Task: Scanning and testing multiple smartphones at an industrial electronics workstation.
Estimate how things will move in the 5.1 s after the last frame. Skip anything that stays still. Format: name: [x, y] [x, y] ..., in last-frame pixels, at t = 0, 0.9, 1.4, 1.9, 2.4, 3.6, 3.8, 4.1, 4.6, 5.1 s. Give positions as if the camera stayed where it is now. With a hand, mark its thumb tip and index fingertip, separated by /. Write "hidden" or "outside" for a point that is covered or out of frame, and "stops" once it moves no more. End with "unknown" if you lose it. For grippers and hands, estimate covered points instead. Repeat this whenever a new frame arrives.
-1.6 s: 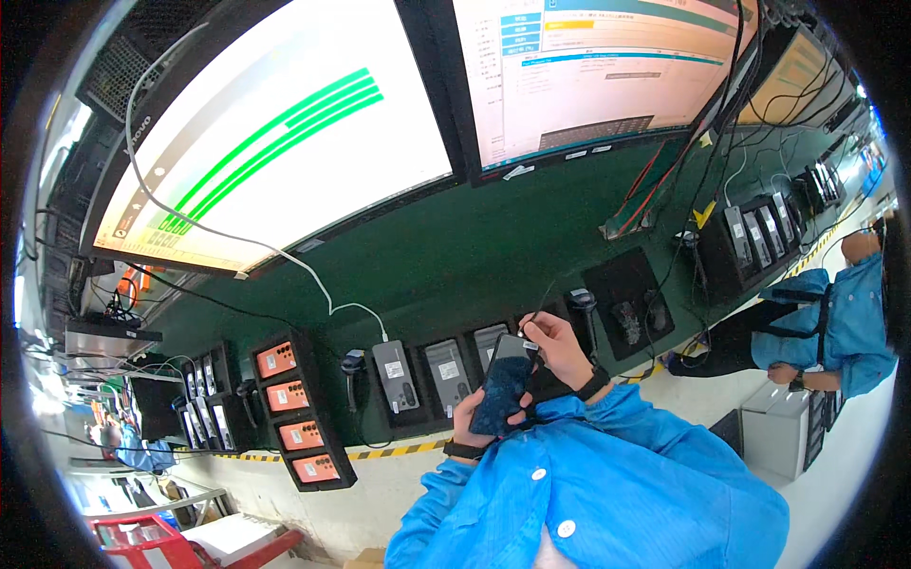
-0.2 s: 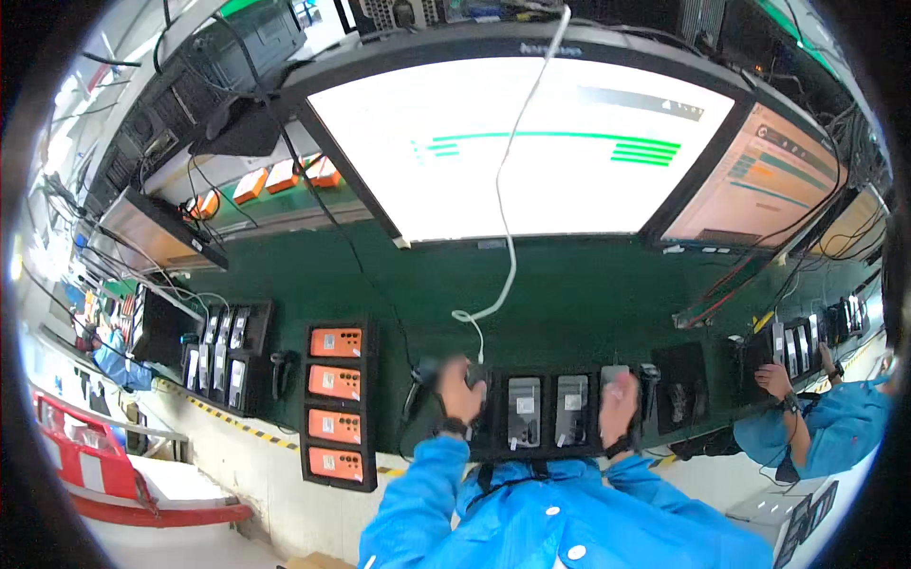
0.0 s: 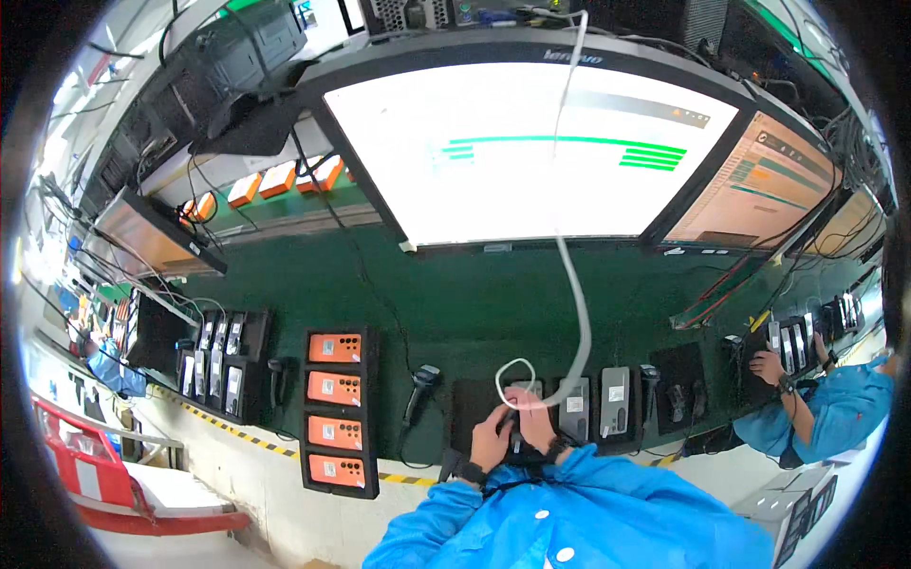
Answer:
gray smartphone with label: [511, 425] [479, 412] stops
gray smartphone with label: [527, 400] [527, 400] [527, 400] [527, 400] [527, 400] [521, 428] [521, 432] [521, 415] [522, 400] [522, 400]
white USB cable: [561, 235] [516, 231] [565, 246] [551, 240] [522, 225] [485, 231] [494, 230] [488, 236] [545, 281] [545, 281]
black barcode scanner: [423, 387] [421, 389] [486, 424] [496, 421] [420, 390] stops
left hand: [509, 422]/[509, 401] [435, 389]/[423, 383] [496, 434]/[490, 443] [507, 431]/[498, 442] [420, 398]/[405, 388] [520, 427]/[517, 418] [521, 429]/[518, 419] [517, 414]/[512, 406] [471, 484]/[469, 477] outside
right hand: [519, 399]/[518, 395] [516, 428]/[522, 410] [527, 403]/[535, 403] [537, 395]/[537, 397] [520, 408]/[533, 404] [528, 414]/[526, 409] [530, 419]/[527, 414] [537, 407]/[537, 398] [516, 457]/[513, 453] [425, 517]/[427, 515]

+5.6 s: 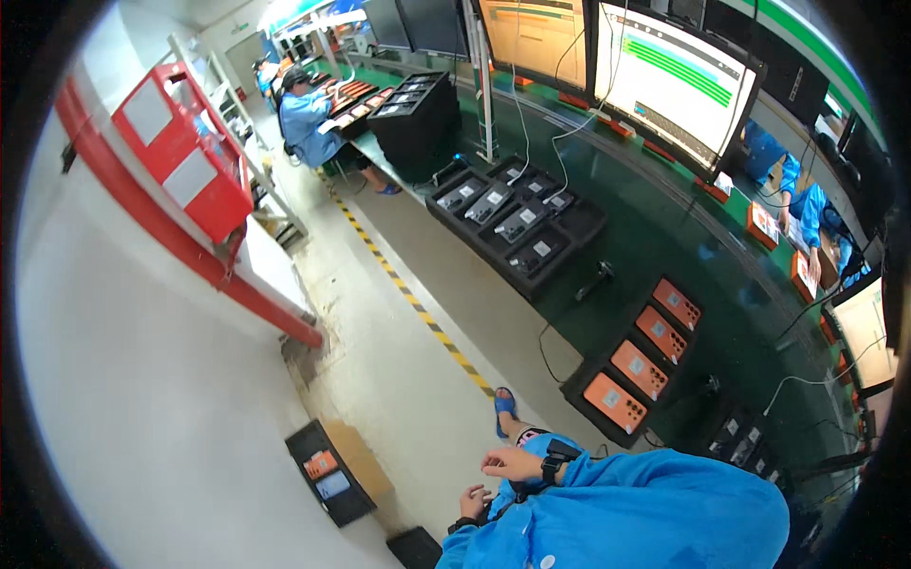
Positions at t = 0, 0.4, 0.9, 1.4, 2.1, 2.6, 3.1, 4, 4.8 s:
dark smartphone with label: [521, 222] [521, 222] [526, 229] [525, 224] [541, 181] [581, 198] [579, 192] hidden [593, 114]
black foam tray of phones: [548, 196] [548, 196] [548, 196] [548, 196] [548, 196] [548, 196] [543, 191] [593, 154] [593, 154]
white USB cable: [595, 114] [595, 114] [619, 131] [632, 142] [619, 133] [648, 188] [667, 214] [694, 235] [705, 234]
white USB cable: [521, 114] [521, 114] [521, 114] [521, 114] [521, 114] [521, 114] [521, 114] [521, 114] [575, 99]
left hand: [482, 491]/[480, 486] [405, 440]/[406, 440] [442, 261]/[444, 261] [403, 281]/[404, 285] [403, 265]/[405, 269] [389, 281]/[391, 283] [397, 283]/[400, 287] [415, 233]/[416, 234] [509, 208]/[509, 205]
right hand: [484, 470]/[484, 465] [427, 326]/[426, 329] [553, 220]/[560, 228] [552, 227]/[557, 244] [570, 207]/[567, 218] [605, 222]/[607, 229] [602, 249]/[618, 262] [601, 311]/[607, 329] [567, 349]/[564, 361]

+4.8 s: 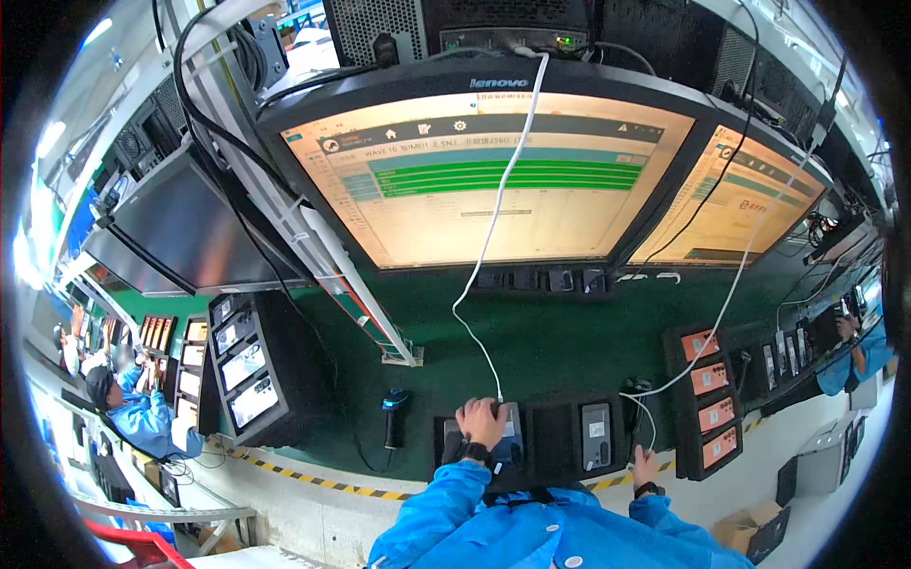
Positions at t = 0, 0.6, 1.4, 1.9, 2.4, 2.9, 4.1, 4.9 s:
black foam tray of phones: [532, 438] [532, 438] [519, 358] [514, 366] stops
white USB cable: [726, 302] [697, 319] [644, 286] [699, 305] [697, 339] [686, 298] [674, 325] [673, 274]
white USB cable: [492, 225] [508, 262] [480, 250] [477, 250] [491, 290] [474, 267] [527, 295] [497, 291]
black barcode scanner: [636, 398] [636, 398] [636, 398] [637, 393] [618, 452] [601, 450] [622, 441] [632, 403]
left hand: [499, 408]/[492, 402] [489, 451]/[485, 441] [481, 404]/[467, 394] [465, 432]/[456, 431] [529, 447]/[524, 449] [568, 443]/[552, 433] [570, 443]/[559, 431] [582, 430]/[567, 426]
right hand: [637, 447]/[639, 453] [629, 449]/[629, 455] [573, 396]/[585, 383] [629, 412]/[644, 408] [615, 475]/[627, 464] [598, 476]/[606, 464] [616, 470]/[619, 454] [624, 407]/[627, 409]

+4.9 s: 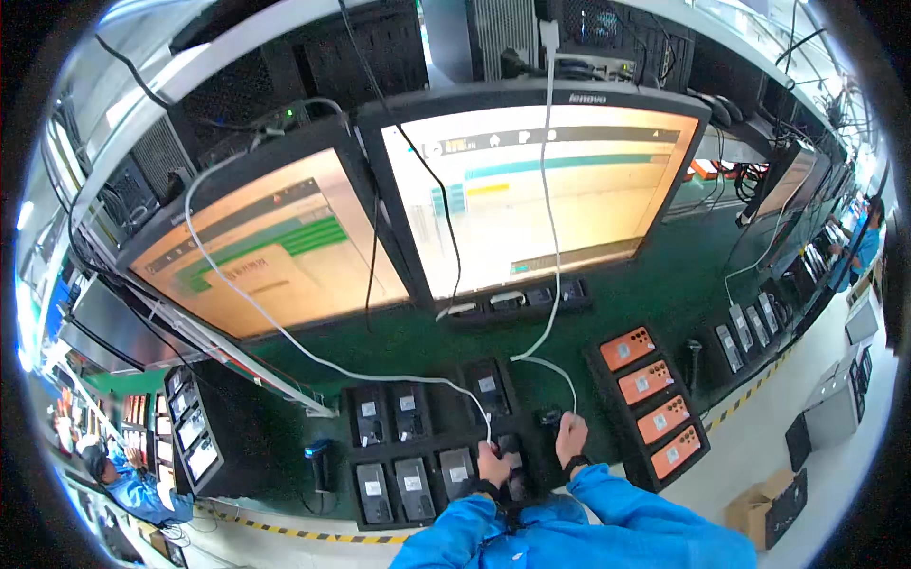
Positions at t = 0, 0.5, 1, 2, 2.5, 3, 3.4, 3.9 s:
white USB cable: [557, 277] [476, 319] [495, 330] [483, 338] stops
white USB cable: [292, 341] [286, 342] [353, 312] [415, 295] [417, 302] [400, 294] [420, 313] [403, 283]
black and blue barcode scanner: [319, 459] [319, 459] [319, 459] [330, 445] [370, 491] [384, 485] [389, 487] [373, 502]
gray smartphone with label: [511, 462] [494, 461] [500, 446] [507, 440] stops
left hand: [511, 453]/[493, 451] [504, 463]/[491, 456] [506, 451]/[489, 442] [342, 457]/[324, 453] [386, 503]/[380, 499] [396, 498]/[387, 486] [398, 500]/[392, 488] [387, 513]/[385, 507]
right hand: [556, 423]/[561, 424] [511, 441]/[509, 439] [520, 425]/[521, 423] [465, 462]/[457, 478] [429, 463]/[434, 457] [408, 449]/[418, 442] [418, 458]/[425, 445] [400, 469]/[403, 466]

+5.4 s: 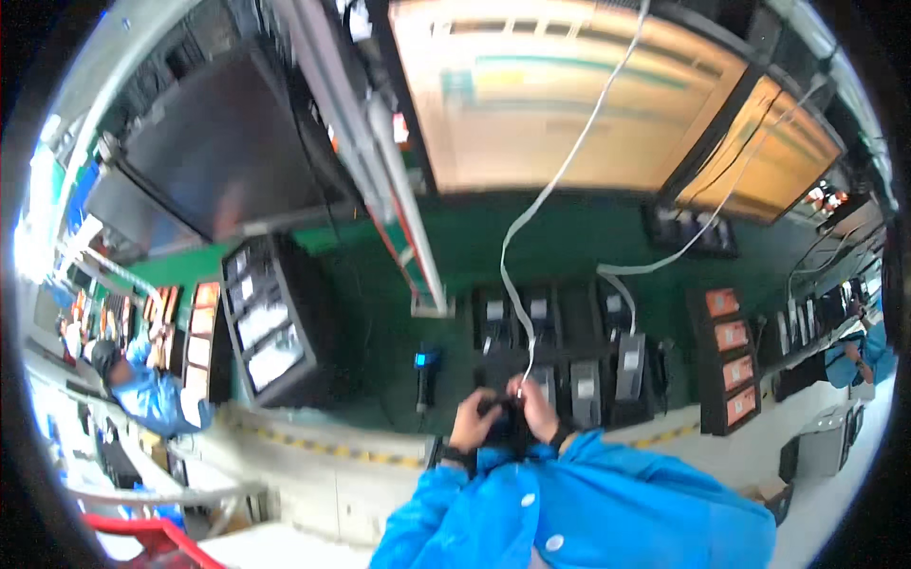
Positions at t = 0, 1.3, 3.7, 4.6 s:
white USB cable: [541, 199] [472, 253] hidden hidden
left hand: [499, 410]/[494, 400] [606, 460]/[610, 453] unknown
right hand: [524, 384]/[515, 395] [612, 522]/[609, 523] unknown

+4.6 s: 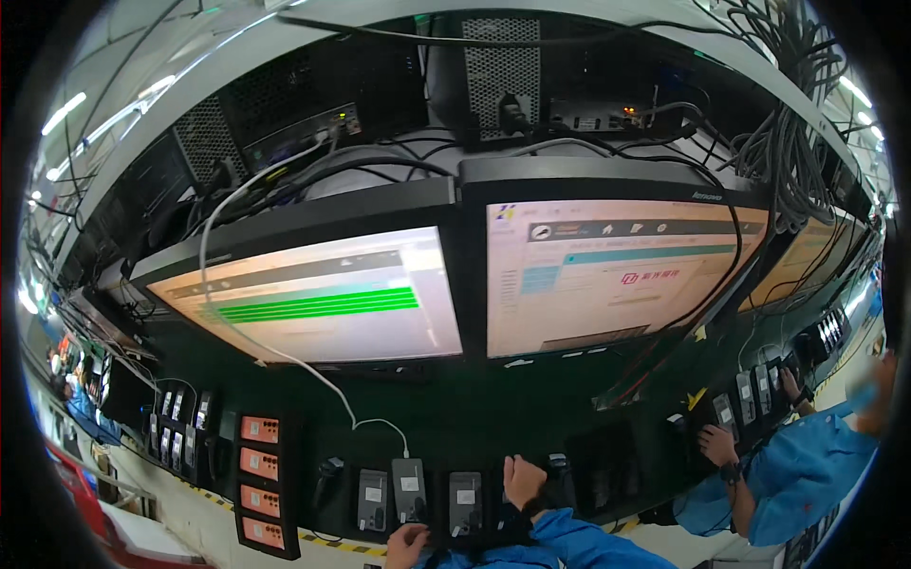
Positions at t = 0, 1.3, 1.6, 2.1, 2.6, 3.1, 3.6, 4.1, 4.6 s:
gray smartphone with label: [373, 501] [373, 501] [373, 501] [373, 501] [373, 501] [373, 501] [373, 501] [373, 501] [393, 499]
gray smartphone with label: [410, 492] [410, 492] [410, 492] [410, 492] [410, 492] [416, 474] [421, 483] [418, 502] [440, 500]
gray smartphone with label: [465, 504] [465, 504] [467, 499] [475, 509] [466, 518] [463, 493] [463, 493] [463, 493] [489, 491]
black foam tray: [440, 505] [440, 505] [440, 505] [440, 505] [440, 505] [440, 505] [440, 505] [440, 505] [464, 501]
white USB cable: [263, 346] [263, 346] [263, 346] [263, 346] [263, 346] [263, 346] [262, 345] [271, 380] [394, 342]
black barcode scanner: [559, 471] [500, 500] [571, 466] [564, 463] [564, 463] [564, 463] [564, 463] [564, 463] hidden
black USB cable: [511, 451] hidden hidden [500, 475] [477, 491] hidden hidden hidden hidden
left hand: [425, 536]/[424, 526] [477, 499]/[475, 481] [478, 497]/[460, 484] [469, 503]/[467, 494] [471, 516]/[468, 505] [429, 490]/[408, 471] [428, 480]/[419, 467] [372, 501]/[357, 483] [387, 508]/[360, 498]
right hand: [508, 461]/[512, 467] [504, 513]/[514, 506] [563, 479]/[585, 470] [508, 476]/[502, 475] [476, 506]/[472, 503] [471, 453]/[482, 434] [425, 455]/[426, 462] [483, 485]/[481, 479] [547, 482]/[563, 487]

